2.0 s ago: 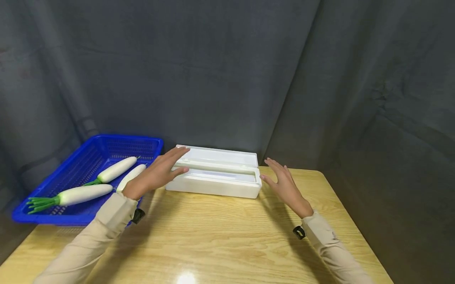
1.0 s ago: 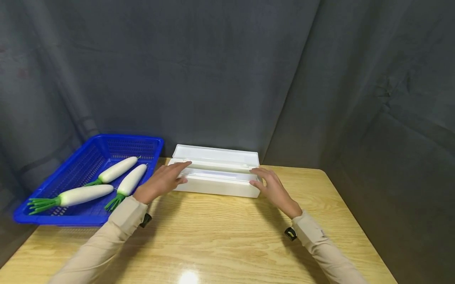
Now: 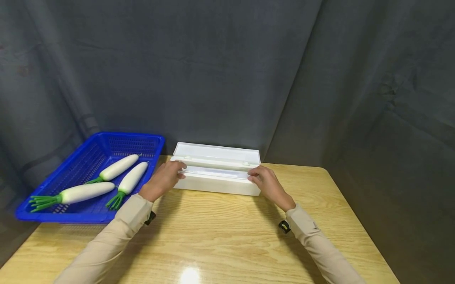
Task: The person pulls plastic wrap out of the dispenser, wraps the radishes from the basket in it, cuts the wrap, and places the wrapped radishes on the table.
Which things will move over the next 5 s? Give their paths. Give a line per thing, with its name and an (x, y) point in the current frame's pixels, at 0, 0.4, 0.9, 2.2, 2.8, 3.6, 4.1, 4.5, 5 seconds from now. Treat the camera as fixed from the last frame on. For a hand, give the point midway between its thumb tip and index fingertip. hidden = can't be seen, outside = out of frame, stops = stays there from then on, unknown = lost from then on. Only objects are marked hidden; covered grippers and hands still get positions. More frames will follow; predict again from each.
left hand: (186, 174) (185, 173) (185, 169) (183, 166) stops

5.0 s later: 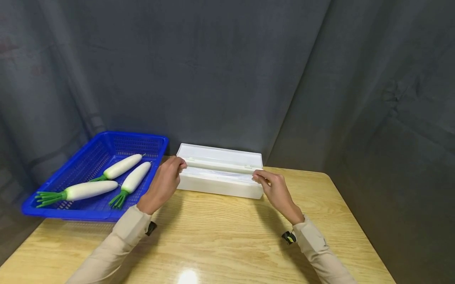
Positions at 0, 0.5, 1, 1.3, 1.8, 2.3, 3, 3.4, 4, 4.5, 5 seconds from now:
left hand: (186, 166) (184, 167) (182, 166) (182, 166) (181, 166) (180, 166) (178, 167) (176, 167) (176, 168) stops
right hand: (257, 177) (259, 177) (260, 177) (260, 177) (262, 176) (263, 177) (265, 181) (266, 182) (267, 183) (266, 185) (267, 187)

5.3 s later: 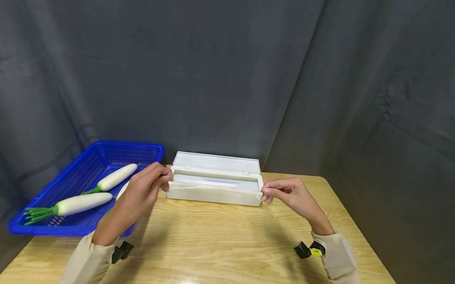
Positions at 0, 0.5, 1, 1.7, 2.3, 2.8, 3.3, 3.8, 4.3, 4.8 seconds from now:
clear plastic wrap sheet: (215, 185) (216, 186) (216, 188) (217, 189) (216, 195) (215, 209) (214, 217) (214, 221) stops
left hand: (170, 180) (170, 181) (168, 180) (168, 180) (172, 195) (177, 224) (176, 239) (175, 245) (177, 250) (183, 257)
right hand: (267, 195) (268, 197) (271, 199) (273, 200) (272, 216) (266, 241) (259, 254) (252, 261) (251, 263) (249, 256)

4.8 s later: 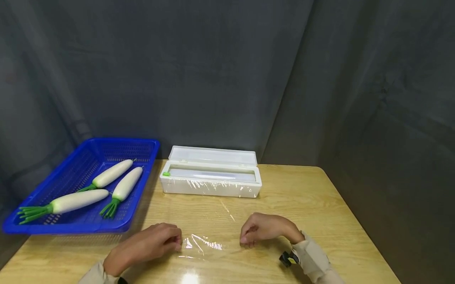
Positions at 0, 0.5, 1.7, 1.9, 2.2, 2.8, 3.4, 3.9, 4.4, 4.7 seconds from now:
left hand: (181, 251) (180, 248) (181, 247) (180, 248) (179, 247) (178, 244) (179, 239) (179, 229) (177, 218) (174, 211)
right hand: (246, 247) (245, 245) (237, 222) (235, 217) (228, 211) (213, 200) (206, 195) (205, 191) (211, 185) (214, 182)

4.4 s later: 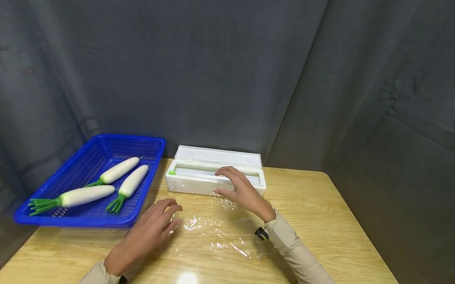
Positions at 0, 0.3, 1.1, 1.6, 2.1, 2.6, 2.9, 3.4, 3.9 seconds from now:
left hand: (182, 217) (179, 210) (169, 196) (163, 191) (155, 187) (146, 185) (138, 184) (129, 183) (124, 185)
right hand: (216, 185) (219, 183) (227, 181) (231, 181) (238, 181) (244, 182) (247, 182) (252, 180) (255, 178)

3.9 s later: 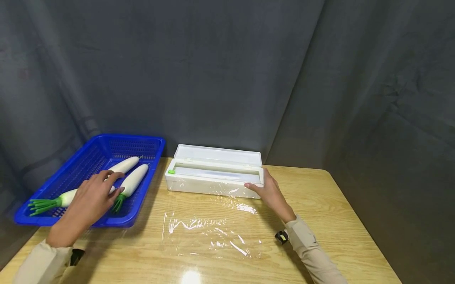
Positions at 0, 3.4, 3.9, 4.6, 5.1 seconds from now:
white radish with green leaves: (132, 182) hidden (136, 188) (135, 174) (148, 169)

